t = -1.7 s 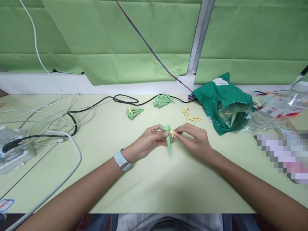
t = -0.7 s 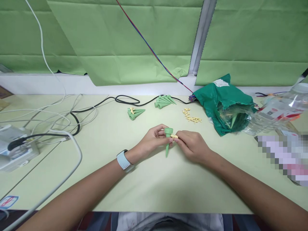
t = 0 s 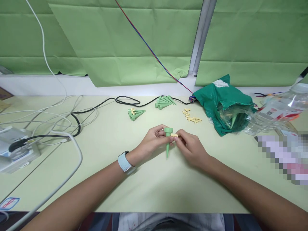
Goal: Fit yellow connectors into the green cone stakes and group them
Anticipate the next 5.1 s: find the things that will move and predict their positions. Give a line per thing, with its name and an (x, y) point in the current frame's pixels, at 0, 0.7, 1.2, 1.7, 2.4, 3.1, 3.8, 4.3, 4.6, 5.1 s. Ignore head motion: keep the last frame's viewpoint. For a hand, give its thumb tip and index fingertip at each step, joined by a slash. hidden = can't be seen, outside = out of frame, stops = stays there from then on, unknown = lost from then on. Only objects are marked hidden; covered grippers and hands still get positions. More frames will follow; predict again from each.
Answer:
green cone stake: (168, 139) (169, 137) (170, 136) (169, 135) (170, 135) (171, 136) (172, 139) (167, 131) (148, 120) (139, 115)
yellow connector: (174, 135) (174, 136) (175, 136) (173, 137) (175, 137) (174, 135) (176, 134) (166, 125) (146, 116) (134, 113)
left hand: (176, 138)/(172, 137) (178, 139)/(172, 136) (178, 139)/(174, 135) (177, 140)/(172, 134) (177, 139)/(172, 135) (174, 134)/(173, 137) (172, 134)/(173, 127) (165, 129)/(160, 126) (149, 121)/(145, 120) (141, 117)/(135, 117)
right hand: (175, 137)/(179, 145) (176, 133)/(181, 146) (177, 132)/(181, 143) (176, 132)/(181, 143) (175, 132)/(181, 142) (176, 132)/(180, 141) (174, 135)/(174, 137) (173, 137)/(172, 129) (176, 138)/(171, 134) (176, 139)/(171, 138)

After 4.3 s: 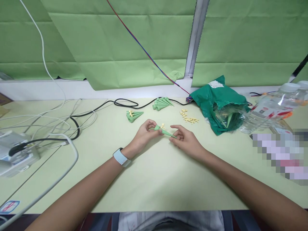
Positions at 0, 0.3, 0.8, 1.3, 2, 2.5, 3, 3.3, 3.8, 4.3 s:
green cone stake: (164, 132) (146, 122) (137, 117) stops
yellow connector: (163, 126) (144, 118) (132, 116) (131, 115) (131, 115) (132, 116) hidden hidden hidden hidden
green cone stake: hidden hidden hidden hidden hidden (160, 107) (160, 107) (161, 106) (159, 115) (158, 129)
left hand: (162, 130)/(157, 127) (147, 122)/(142, 121) (139, 119)/(133, 119) (138, 120)/(132, 119) (138, 120)/(133, 118) (157, 133)/(160, 128) (162, 121)/(163, 117) (160, 111)/(159, 106) (158, 118)/(158, 113) (156, 122)/(158, 119)
right hand: (170, 138)/(169, 130) (174, 138)/(169, 134) (173, 139)/(168, 138) (173, 140)/(168, 140) (173, 140)/(168, 139) (190, 122)/(189, 119) (190, 122)/(188, 119) (190, 122)/(188, 119) (191, 122)/(187, 120) (191, 122)/(189, 123)

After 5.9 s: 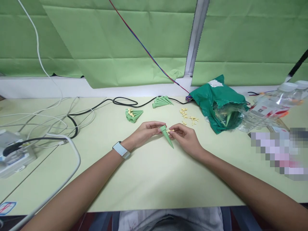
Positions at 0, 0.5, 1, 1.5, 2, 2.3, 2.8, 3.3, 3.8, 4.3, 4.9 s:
green cone stake: (166, 135) (166, 136) (165, 136) (166, 139) (167, 139) (166, 140) (167, 140) (161, 135) (160, 133) (158, 134) (161, 136)
yellow connector: (169, 131) (170, 131) (171, 132) (171, 135) (171, 136) (170, 137) (171, 136) (166, 131) (164, 129) (163, 129) (166, 132)
small yellow connector cap: hidden hidden hidden hidden hidden hidden hidden hidden hidden (181, 113) (169, 132)
left hand: (163, 130)/(166, 125) (165, 133)/(168, 124) (164, 132)/(168, 125) (166, 136)/(169, 128) (166, 136)/(168, 129) (166, 136)/(168, 130) (167, 137)/(168, 131) (163, 130)/(164, 125) (163, 126)/(164, 124) (164, 130)/(164, 125) (168, 133)/(167, 127)
right hand: (170, 132)/(169, 131) (170, 132)/(172, 130) (171, 133)/(172, 132) (170, 136)/(172, 135) (170, 138)/(171, 136) (170, 138)/(170, 136) (170, 139)/(170, 137) (188, 113)/(187, 113) (189, 114)/(188, 113) (183, 116)/(182, 116) (173, 133)/(169, 134)

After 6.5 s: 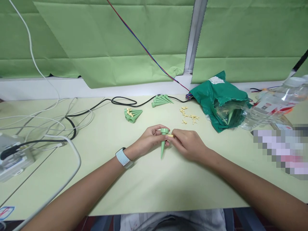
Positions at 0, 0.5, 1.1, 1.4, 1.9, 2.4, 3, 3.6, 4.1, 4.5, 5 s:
green cone stake: (164, 141) (163, 140) (166, 140) (164, 140) (164, 141) (163, 138) (165, 139) (165, 135) (165, 138) (167, 135) (166, 139)
right hand: (171, 138)/(174, 142) (171, 137)/(174, 143) (173, 134)/(175, 144) (173, 138)/(174, 142) (172, 137)/(175, 143) (172, 133)/(175, 143) (172, 134)/(178, 142) (173, 131)/(179, 141) (173, 133)/(177, 142) (171, 130)/(181, 141) (173, 134)/(175, 140)

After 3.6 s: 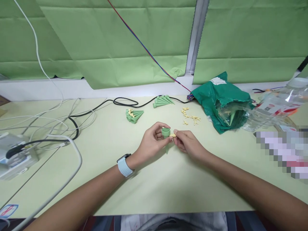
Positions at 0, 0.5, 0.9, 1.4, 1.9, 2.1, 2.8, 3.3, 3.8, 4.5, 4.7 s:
green cone stake: (166, 135) (166, 139) (168, 136) (167, 140) (169, 141) (169, 141) (153, 121) (138, 117) stops
yellow connector: (172, 135) (171, 136) (174, 138) (172, 134) (173, 135) (173, 136) (153, 116) hidden hidden hidden hidden
small yellow connector cap: (174, 135) (175, 137) (176, 138) (174, 134) (175, 135) (176, 135) (154, 115) hidden hidden hidden hidden
left hand: (174, 138)/(170, 131) (175, 138)/(170, 130) (173, 139)/(171, 132) (171, 135)/(174, 128) (171, 135)/(175, 133) (171, 136)/(175, 133) (151, 124)/(150, 118) (140, 121)/(134, 119) (141, 122)/(136, 117) (140, 121)/(138, 119) (141, 120)/(139, 117)
right hand: (174, 131)/(180, 142) (174, 134)/(178, 143) (172, 131)/(182, 142) (174, 135)/(176, 141) (175, 136)/(177, 143) (175, 136)/(178, 144) (173, 132)/(172, 134) (173, 134)/(172, 136) (172, 135)/(172, 137) (170, 128)/(169, 129) (164, 118)/(161, 114)

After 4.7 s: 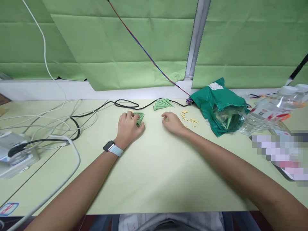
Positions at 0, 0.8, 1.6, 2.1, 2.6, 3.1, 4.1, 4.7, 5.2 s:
green cone stake: (159, 107) (151, 113) (157, 127) (160, 130) (162, 135) (162, 137) (163, 142) (164, 139) (164, 139)
yellow connector: hidden hidden hidden (174, 128) (168, 131) (167, 133) (167, 140) (168, 134) (168, 134)
left hand: (142, 122)/(140, 119) (146, 123)/(146, 118) (159, 126)/(157, 117) (161, 131)/(161, 120) (164, 136)/(162, 130) (163, 131)/(162, 131) (166, 138)/(161, 134) (166, 135)/(161, 132) (166, 134)/(162, 132)
right hand: (164, 120)/(162, 117) (152, 115)/(150, 111) (186, 124)/(188, 127) (174, 129)/(175, 128) (169, 132)/(168, 133) (169, 134)/(167, 136) (166, 138)/(170, 138) (166, 135)/(169, 137) (166, 135)/(169, 137)

